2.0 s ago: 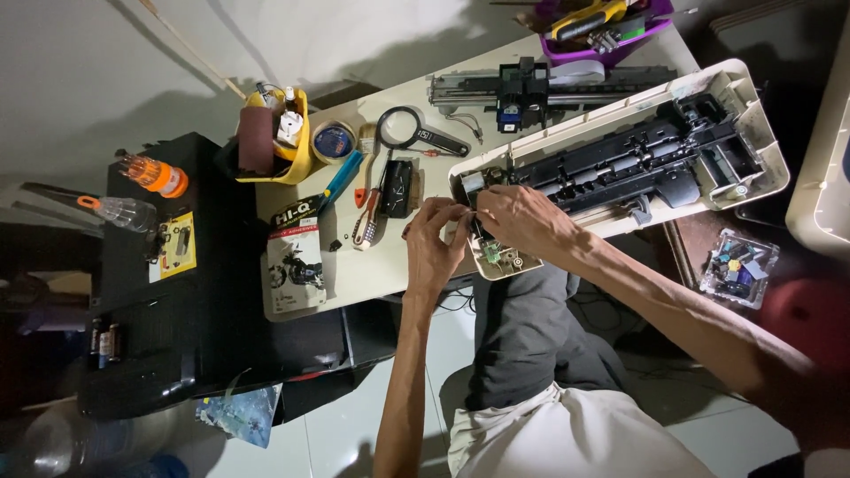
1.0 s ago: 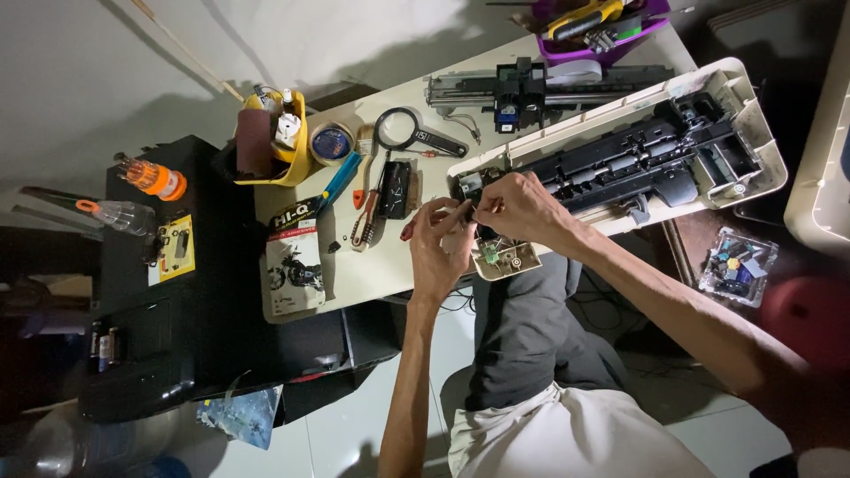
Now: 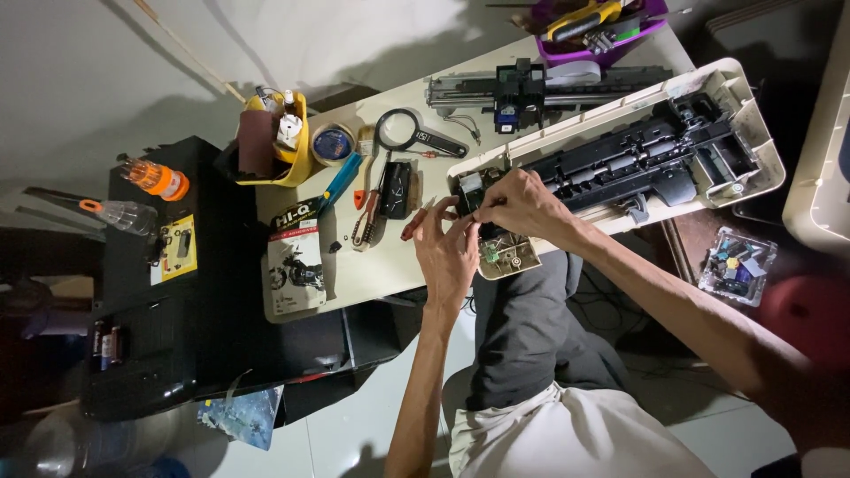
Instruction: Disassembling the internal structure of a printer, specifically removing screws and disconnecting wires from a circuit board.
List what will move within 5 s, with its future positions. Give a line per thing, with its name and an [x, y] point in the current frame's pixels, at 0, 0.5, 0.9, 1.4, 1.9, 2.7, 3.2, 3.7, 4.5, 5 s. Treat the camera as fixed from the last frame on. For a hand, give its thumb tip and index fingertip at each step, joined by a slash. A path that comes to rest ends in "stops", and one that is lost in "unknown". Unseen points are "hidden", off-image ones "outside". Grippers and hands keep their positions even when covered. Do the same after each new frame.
right hand: [482, 209]/[486, 220] [483, 216]/[484, 220] [479, 215]/[480, 221] [477, 205]/[492, 214] [493, 207]/[475, 215] [487, 212]/[493, 218] [487, 213]/[494, 219] [483, 211]/[490, 215] [501, 222]/[491, 223] [509, 180]/[476, 187]

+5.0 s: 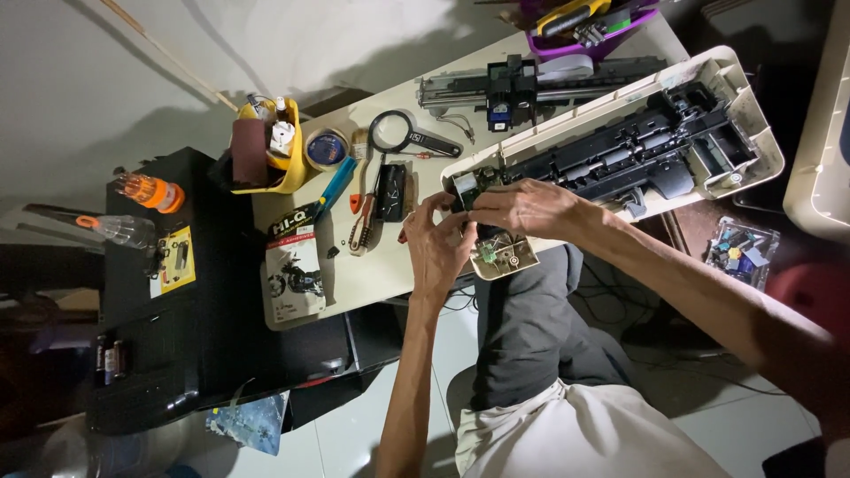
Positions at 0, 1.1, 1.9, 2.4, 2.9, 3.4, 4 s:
right hand: [504, 178]/[471, 186] [479, 217]/[482, 215] [478, 215]/[479, 216] [478, 210]/[480, 215] [475, 217]/[487, 224] [478, 214]/[479, 218] [475, 219]/[474, 213]

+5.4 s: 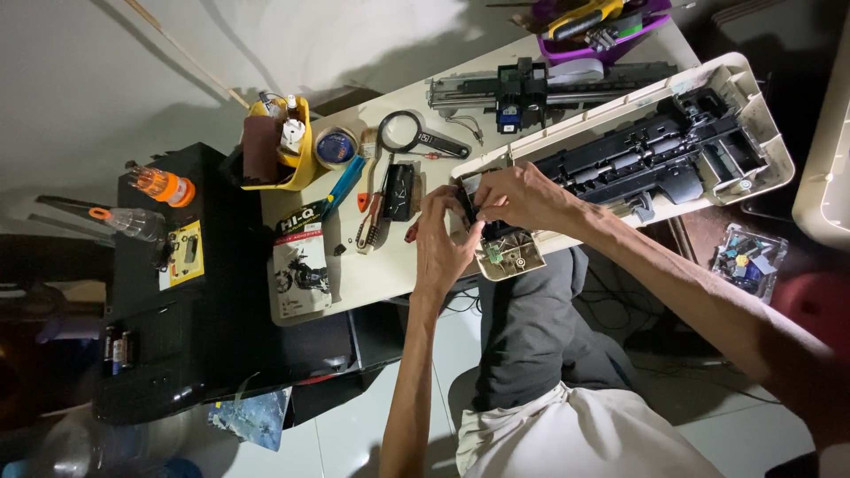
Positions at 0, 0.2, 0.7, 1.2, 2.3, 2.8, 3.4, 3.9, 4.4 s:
left hand: [481, 218]/[464, 209] [481, 219]/[473, 215] [481, 223]/[478, 221] stops
right hand: [480, 216]/[479, 208] [481, 217]/[479, 208] [485, 215]/[482, 205] [481, 216]/[483, 208] [490, 214]/[498, 222] [490, 211]/[500, 220] [483, 215]/[496, 221] [484, 224]/[489, 226] [493, 223]/[500, 225]

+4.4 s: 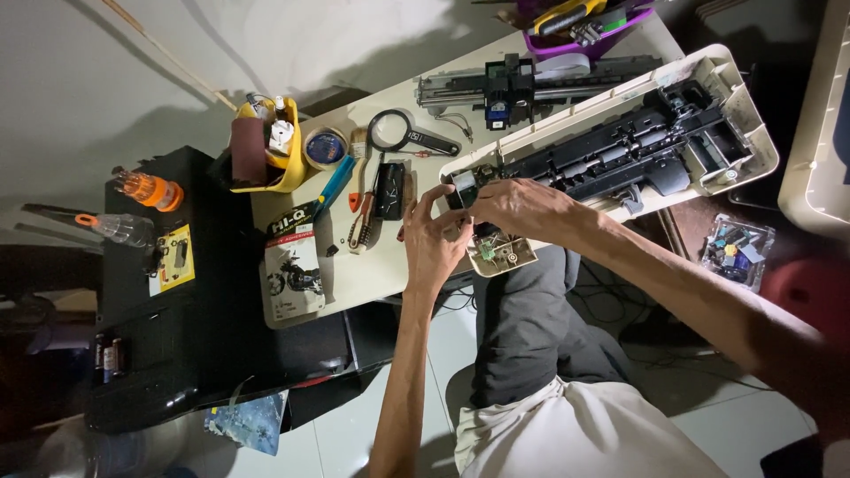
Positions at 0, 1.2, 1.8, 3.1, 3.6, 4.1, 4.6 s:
left hand: [470, 219]/[468, 218] [471, 219]/[473, 215] [464, 214]/[464, 212] [462, 224]/[458, 215] [465, 234]/[455, 211] stops
right hand: [484, 219]/[491, 222] [473, 215]/[486, 217] [472, 211]/[470, 210] [478, 215]/[474, 217] stops

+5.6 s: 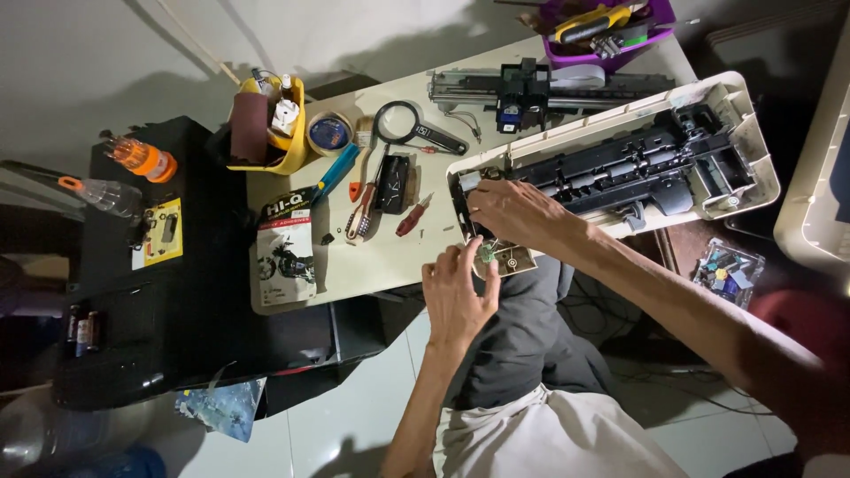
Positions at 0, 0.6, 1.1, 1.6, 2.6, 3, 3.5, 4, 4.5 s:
thin printer wires: [475, 231] [474, 230] [474, 232] [469, 221] stops
left hand: [494, 262]/[482, 242] [511, 269]/[480, 233] [503, 263]/[494, 260] [466, 223]/[457, 213] [462, 233]/[466, 217] [462, 230]/[470, 218] [467, 230]/[473, 216] [469, 224]/[475, 217] [473, 225]/[475, 222]
right hand: [480, 216]/[473, 214] [477, 220]/[477, 190] [468, 222]/[483, 221] [464, 217]/[476, 214] [470, 217]/[480, 215] [474, 217]/[476, 216] [477, 225]/[480, 216] [477, 217]/[484, 218] [473, 218]/[488, 226]

